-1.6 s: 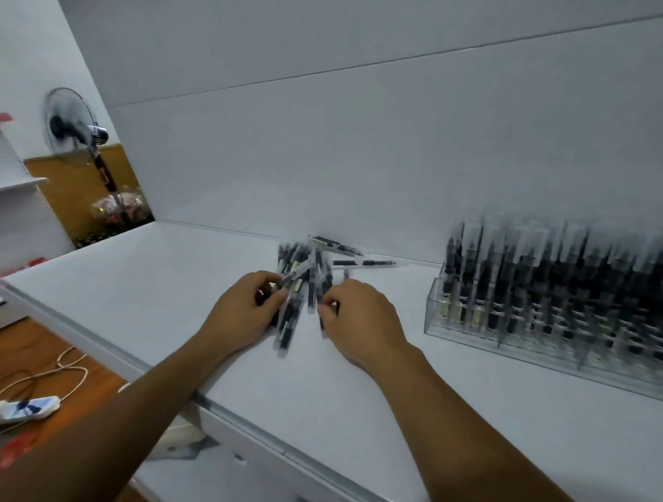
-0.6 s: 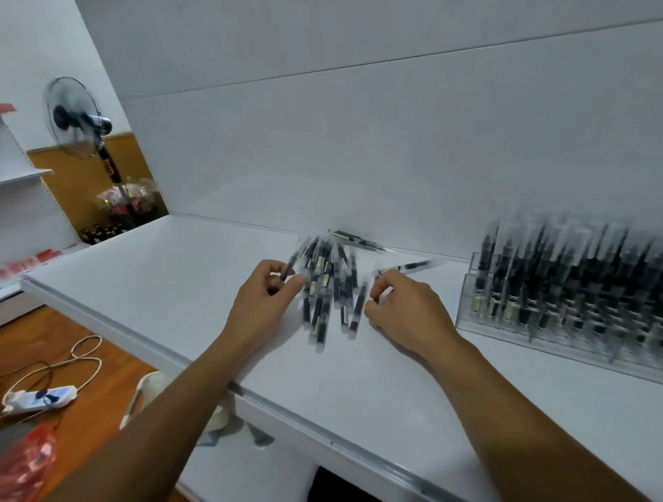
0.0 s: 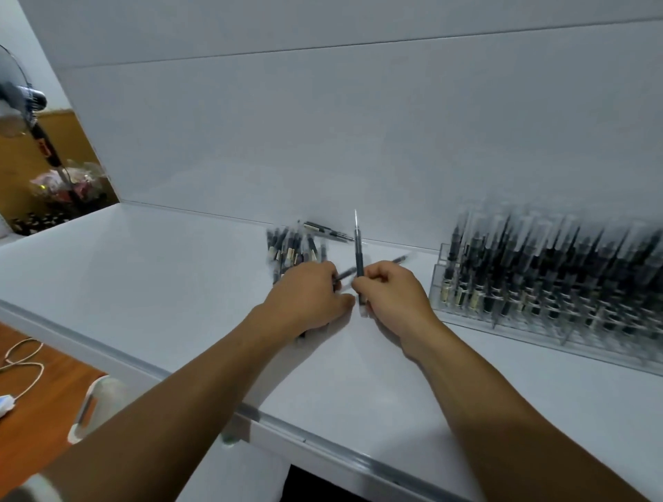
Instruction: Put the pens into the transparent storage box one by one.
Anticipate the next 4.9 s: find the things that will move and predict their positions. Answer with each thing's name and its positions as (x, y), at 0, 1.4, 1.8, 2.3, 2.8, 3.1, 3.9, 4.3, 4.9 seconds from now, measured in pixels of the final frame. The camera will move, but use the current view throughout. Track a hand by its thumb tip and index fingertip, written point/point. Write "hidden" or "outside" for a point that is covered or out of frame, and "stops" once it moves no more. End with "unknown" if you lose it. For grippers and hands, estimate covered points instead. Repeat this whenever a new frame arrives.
black pen with clear cap: (358, 259) (582, 228) (561, 243) (532, 267) hidden hidden hidden hidden hidden
black pen with clear cap: (343, 274) (502, 253) (503, 263) (508, 264) (517, 264) (626, 233) (559, 272) hidden hidden
black pen with clear cap: hidden (511, 258) (512, 266) (515, 269) (511, 276) (508, 273) (511, 274) (529, 281) (662, 242)
left hand: (351, 291)/(331, 290) (510, 271)/(514, 269) (506, 286)/(513, 283) (507, 287)/(522, 286) (517, 292)/(529, 294) (515, 281)/(520, 291) (522, 281)/(528, 291) (537, 293)/(544, 306) (534, 334)/(533, 299)
right hand: (355, 281)/(354, 280) (583, 228)/(590, 226) (558, 245)/(574, 241) (537, 264)/(539, 279) (523, 269)/(521, 279) outside/(653, 218) (555, 265)/(565, 269) (541, 276)/(523, 268) outside

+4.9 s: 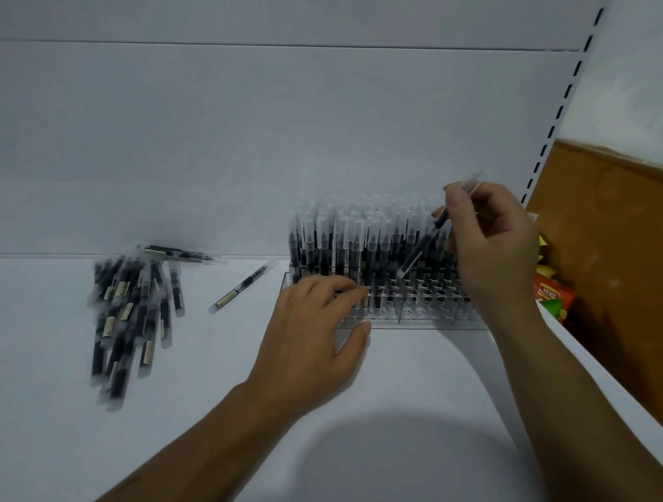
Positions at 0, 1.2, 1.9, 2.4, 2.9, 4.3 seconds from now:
black pen with clear cap: (437, 227) (347, 265) hidden hidden hidden hidden
black pen with clear cap: (240, 288) hidden (221, 291) (211, 302) (214, 294) (455, 280)
black pen with clear cap: (178, 252) (178, 252) (178, 252) (200, 257) (206, 252) (384, 309)
black pen with clear cap: (172, 256) (172, 256) (172, 256) hidden hidden (376, 303)
left hand: (366, 323)/(366, 290) (267, 286)/(277, 265) (149, 310)/(145, 317) (183, 256)/(197, 248) (198, 245)/(205, 245) (384, 303)/(383, 280)
right hand: (457, 187)/(448, 200) (334, 276)/(337, 292) (180, 325)/(203, 337) (183, 315)/(197, 305) (190, 314)/(203, 310) (444, 286)/(451, 281)

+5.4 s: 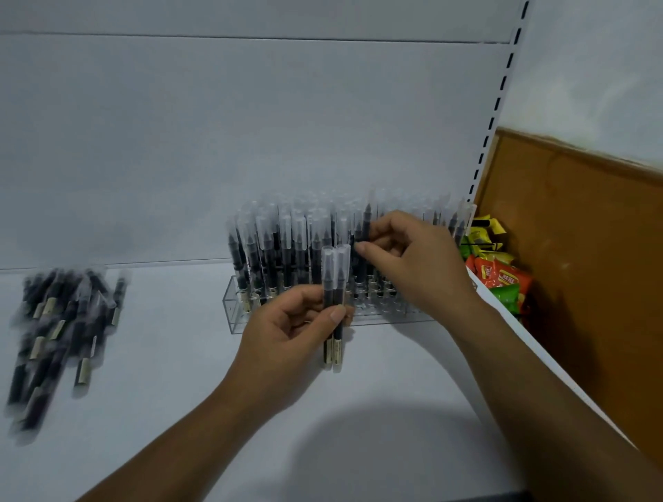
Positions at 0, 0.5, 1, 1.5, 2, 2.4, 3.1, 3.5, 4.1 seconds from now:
black pen with clear cap: (364, 243) (357, 255) hidden hidden hidden hidden hidden hidden hidden
black pen with clear cap: (340, 304) (338, 303) (373, 254) (391, 236) (379, 261) hidden hidden hidden hidden
black pen with clear cap: (328, 304) (328, 303) (328, 303) (330, 305) (329, 304) (332, 302) (404, 240) (391, 260) hidden
left hand: (340, 311)/(347, 294) (340, 312)/(350, 293) (343, 311)/(352, 293) (341, 315)/(348, 297) (342, 316)/(347, 300) (352, 313)/(351, 299) (358, 338)/(342, 292) (358, 335)/(344, 289) (159, 310)/(166, 275)
right hand: (355, 243)/(366, 236) (362, 254)/(364, 262) (386, 233)/(385, 236) (391, 222)/(400, 222) (380, 243)/(388, 250) (336, 291)/(337, 283) (406, 220)/(408, 223) (385, 250)/(395, 252) (243, 326)/(251, 313)

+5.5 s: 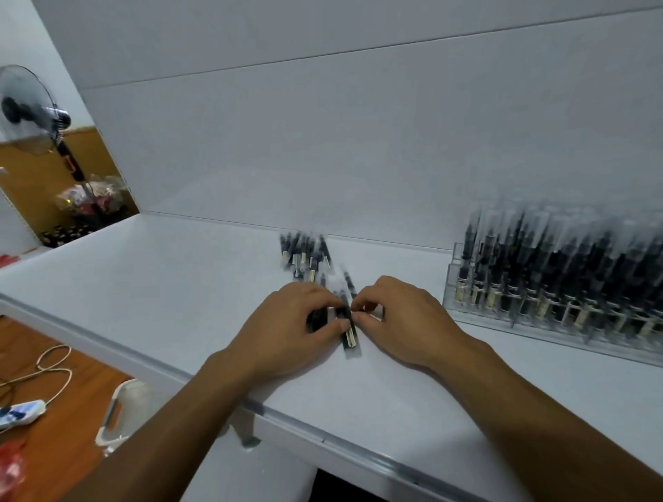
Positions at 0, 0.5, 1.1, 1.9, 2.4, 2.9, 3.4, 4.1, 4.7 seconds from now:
black pen with clear cap: (352, 290) (382, 313) (385, 320) (573, 342) outside outside outside hidden hidden
black pen with clear cap: (347, 323) (354, 318) (354, 315) (489, 293) outside outside outside outside outside
black pen with clear cap: hidden (344, 316) (346, 315) (479, 288) (660, 315) (657, 318) (648, 319) (653, 318) (656, 317)
left hand: (351, 318)/(349, 308) (364, 304)/(349, 282) (361, 319)/(348, 312) (493, 306)/(503, 291) outside outside outside outside outside
right hand: (350, 308)/(348, 309) (360, 307)/(379, 318) (378, 308)/(378, 311) (554, 352)/(574, 335) outside outside outside outside outside

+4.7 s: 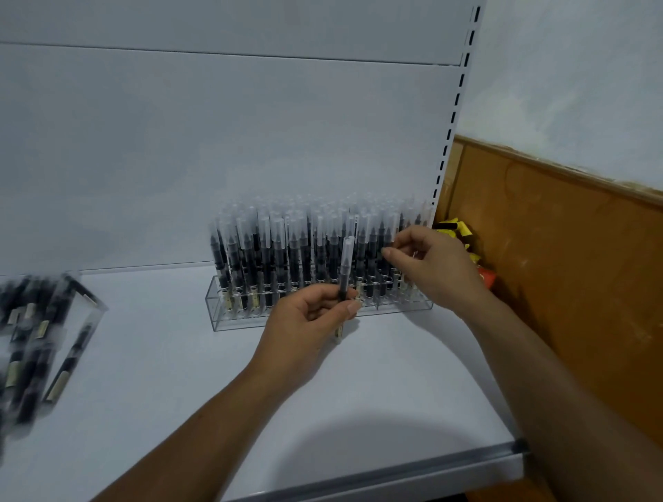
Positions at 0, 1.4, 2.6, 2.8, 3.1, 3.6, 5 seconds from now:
black pen with clear cap: (343, 285) (408, 235) hidden hidden hidden hidden hidden
black pen with clear cap: (71, 359) (71, 359) (71, 359) (66, 370) (95, 365) (111, 354) (124, 296)
left hand: (356, 306)/(359, 294) (352, 318)/(344, 286) (27, 357)/(17, 320) (22, 381)/(20, 336) (18, 380)/(19, 349) outside (33, 317)/(50, 310)
right hand: (383, 247)/(389, 247) (409, 220)/(412, 223) (70, 383)/(77, 354) (17, 397)/(28, 354) (57, 388)/(75, 388) (119, 344)/(96, 339) (114, 287)/(101, 275)

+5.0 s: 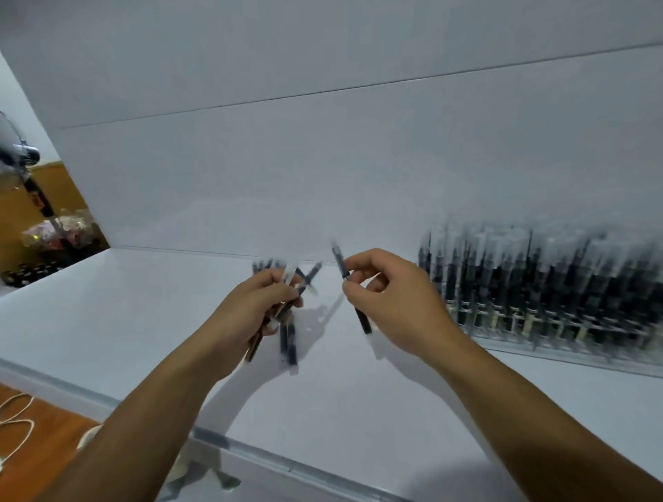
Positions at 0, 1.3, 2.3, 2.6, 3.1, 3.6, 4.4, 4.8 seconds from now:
black pen with clear cap: (351, 289) outside outside hidden hidden hidden hidden hidden
black pen with clear cap: (269, 316) (561, 335) (573, 328) (574, 329) (566, 320) (568, 321) (567, 327) (499, 278)
black pen with clear cap: (294, 295) (602, 313) (612, 319) (614, 318) outside outside hidden hidden
left hand: (293, 292)/(302, 290) (599, 341)/(611, 326) (608, 347)/(621, 330) (611, 349)/(619, 326) (589, 329)/(601, 316) (589, 330)/(607, 320) (601, 336)/(611, 330) (475, 300)/(469, 268)
right hand: (347, 281)/(343, 270) outside outside (632, 294)/(620, 308) outside outside (577, 300)/(564, 298) (520, 248)/(514, 246)

